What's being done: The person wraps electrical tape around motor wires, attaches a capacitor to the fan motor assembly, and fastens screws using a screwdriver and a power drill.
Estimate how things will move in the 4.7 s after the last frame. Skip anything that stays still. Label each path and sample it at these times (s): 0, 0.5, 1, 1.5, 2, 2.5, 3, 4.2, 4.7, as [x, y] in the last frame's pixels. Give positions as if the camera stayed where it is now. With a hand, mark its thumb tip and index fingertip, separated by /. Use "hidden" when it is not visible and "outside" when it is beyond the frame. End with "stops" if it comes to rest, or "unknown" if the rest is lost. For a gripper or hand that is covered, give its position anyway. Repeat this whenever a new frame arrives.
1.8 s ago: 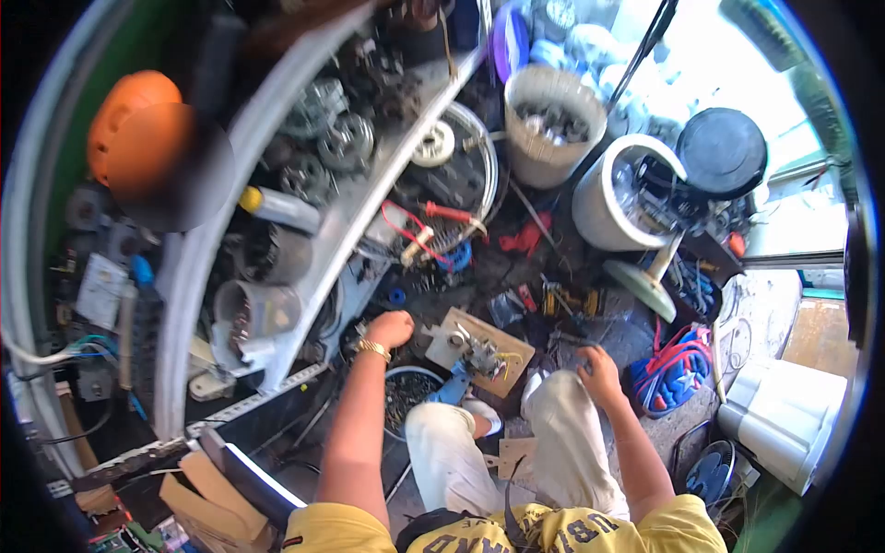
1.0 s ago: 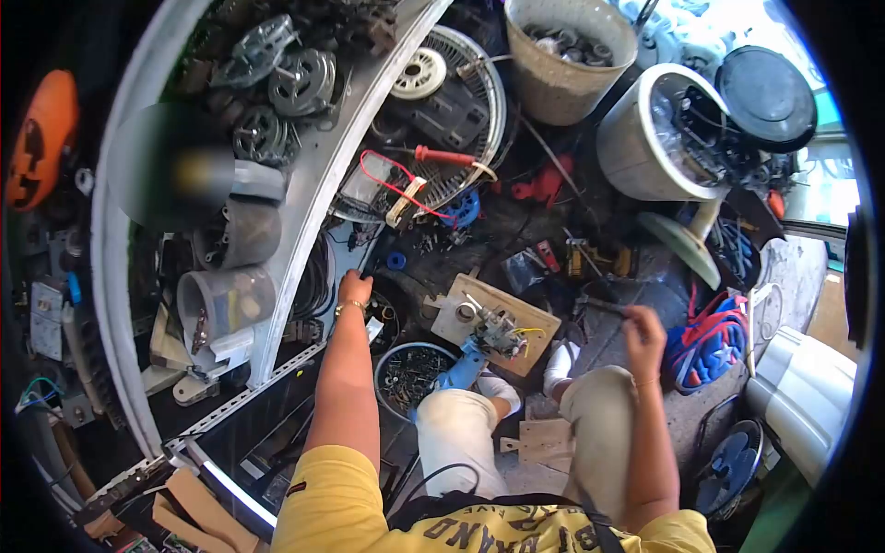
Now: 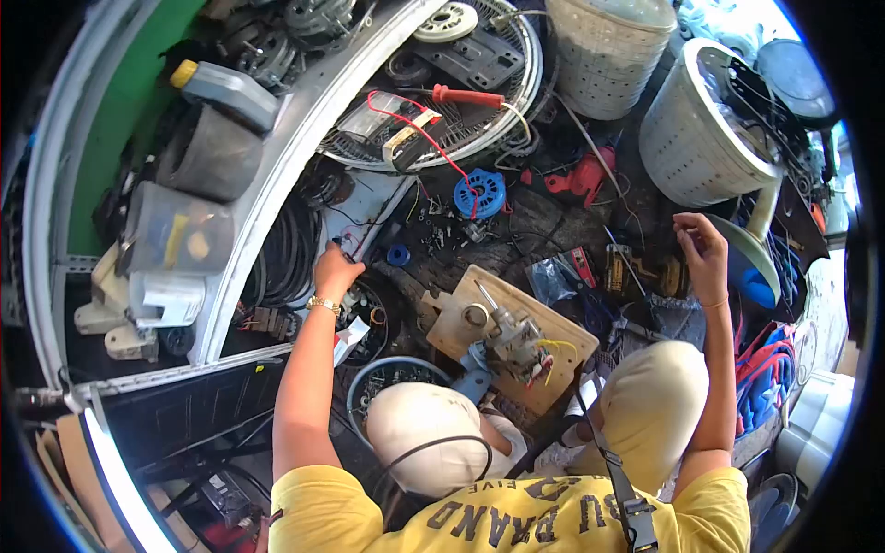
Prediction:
black capacitor with red leads: [342, 250] [553, 370] [612, 471] [546, 506] [594, 478] [558, 456] [571, 458] [568, 405] [575, 411]
yellow motor wires: [556, 348] [556, 348] [556, 348] [556, 348] [556, 348] [556, 348] [556, 348] [576, 363] [575, 374]
left hand: [360, 266]/[339, 257] [590, 375]/[553, 346] [635, 471]/[619, 456] [566, 509]/[549, 495] [602, 478]/[615, 449] [566, 453]/[568, 444] [580, 454]/[579, 453] [575, 393]/[582, 389] [586, 394]/[589, 389]
right hand: [681, 237]/[678, 222] [697, 416]/[693, 409] [503, 537]/[481, 520] outside [601, 468]/[603, 464] [670, 389]/[663, 392] [593, 453]/[595, 449] [594, 385]/[598, 381] [595, 392]/[595, 390]

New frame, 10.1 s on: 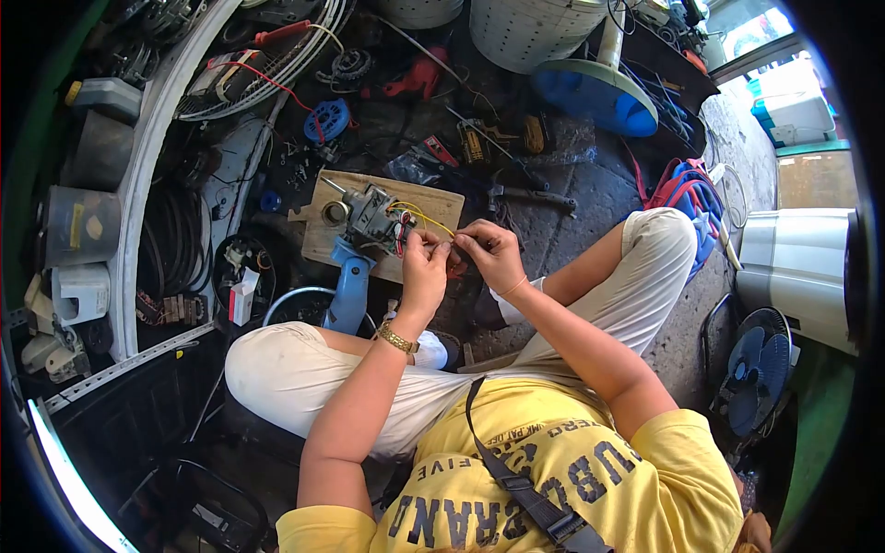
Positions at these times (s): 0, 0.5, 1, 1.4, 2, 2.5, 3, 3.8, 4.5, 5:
black capacitor with red leads: [452, 263] [462, 251] [451, 281] [423, 290] [454, 285] [467, 284] [467, 284] [461, 278] hidden hidden
yellow motor wires: [427, 218] [429, 210] [426, 226] [422, 225] [440, 231] [444, 233] [442, 233] [437, 225] stops
left hand: [446, 241]/[440, 239] [462, 250]/[466, 240] [457, 272]/[457, 271] [419, 267]/[430, 262] [455, 271]/[460, 262] [470, 264]/[475, 264] [473, 261]/[477, 261] [469, 258]/[472, 254] [465, 258]/[467, 257] [465, 259]/[467, 259]
right hand: [460, 236]/[459, 235] [461, 209]/[457, 218] [470, 268]/[479, 263] [425, 218]/[429, 209] [480, 250]/[477, 247] [485, 261]/[484, 259] [483, 263]/[488, 261] [476, 257]/[479, 253] [474, 257]/[477, 257] [472, 259]/[475, 260]

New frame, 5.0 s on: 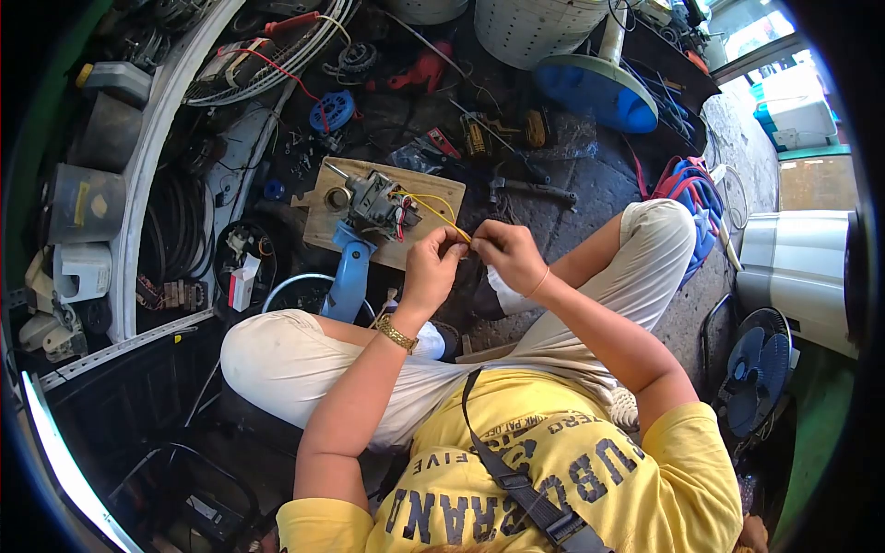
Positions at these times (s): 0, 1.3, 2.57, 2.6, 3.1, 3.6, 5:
black capacitor with red leads: hidden hidden [455, 269] [455, 269] [443, 276] [444, 275] [438, 285]
yellow motor wires: [437, 209] [436, 210] [435, 218] [435, 219] [433, 216] [431, 217] [422, 223]
left hand: [465, 243]/[467, 243] [463, 247]/[466, 248] [461, 255]/[450, 246] [461, 257]/[449, 246] [450, 259]/[450, 256] [447, 259]/[452, 257] [439, 276]/[446, 275]
right hand: [472, 243]/[475, 244] [473, 251]/[481, 240] [462, 247]/[465, 252] [461, 249]/[465, 253] [456, 254]/[445, 258] [456, 252]/[443, 254] [423, 248]/[428, 254]

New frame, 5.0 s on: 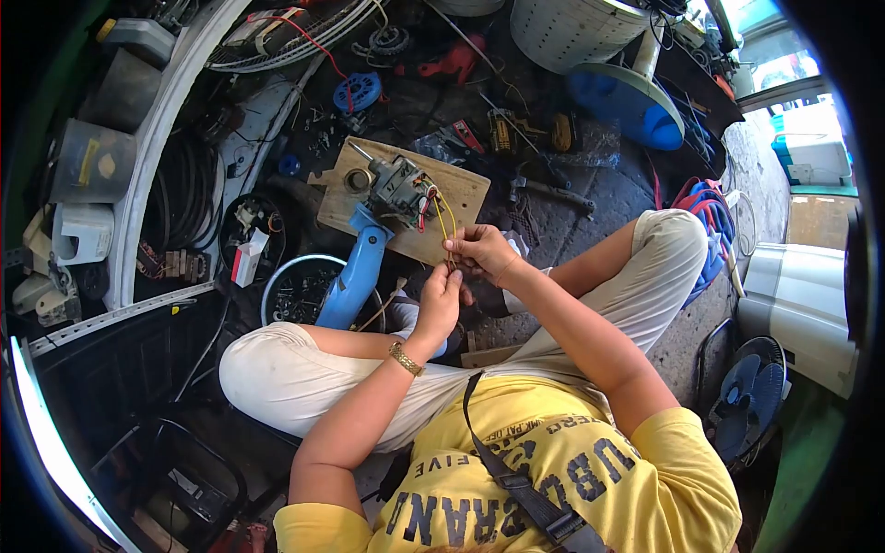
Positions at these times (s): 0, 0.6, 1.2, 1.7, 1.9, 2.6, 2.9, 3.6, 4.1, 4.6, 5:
roll of electrical tape: [358, 181] [358, 181] [358, 181] [337, 180] [453, 236] [459, 271] [456, 285] stops
yellow motor wires: [445, 214] [443, 211] [438, 246] [444, 243] [441, 191] [447, 207] stops
left hand: [457, 270]/[464, 269] [439, 267]/[434, 267] [431, 265]/[434, 271] [435, 262]/[440, 269] [428, 248]/[435, 253] [432, 246]/[434, 252] [434, 243]/[437, 251] [426, 243]/[427, 249] stops
right hand: [444, 240]/[448, 246] [437, 234]/[441, 243] [371, 182]/[365, 163] [346, 192]/[323, 154] [460, 263]/[459, 190] [469, 282]/[474, 244] [465, 293]/[459, 254] [471, 287]/[470, 280] [471, 276]/[474, 264] [464, 284]/[470, 277] [474, 282]/[474, 270]

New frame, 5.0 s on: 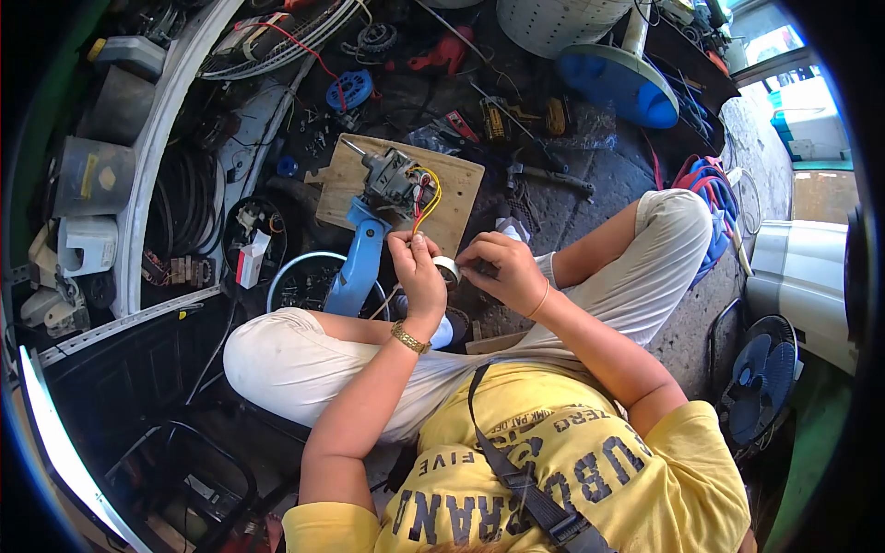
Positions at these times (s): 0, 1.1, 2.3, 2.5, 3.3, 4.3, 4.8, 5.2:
roll of electrical tape: [445, 271] [472, 248] [453, 246] [453, 246] [450, 252] [458, 273] [443, 218] hidden
yellow motor wires: [434, 195] [448, 201] [436, 215] [434, 215] [431, 216] [435, 222] [429, 235] [423, 254]
left hand: [417, 233]/[420, 239] [452, 241]/[452, 245] [432, 261]/[430, 260] [432, 261]/[429, 260] [434, 259]/[434, 265] [438, 267]/[444, 262] [434, 266]/[424, 265] [420, 267]/[413, 262]
right hand: [470, 268]/[469, 256] [471, 264]/[479, 227] [442, 259]/[441, 255] [438, 260]/[439, 254] [443, 258]/[438, 250] [479, 285]/[462, 245] [442, 233]/[430, 208] [402, 252]/[390, 214]

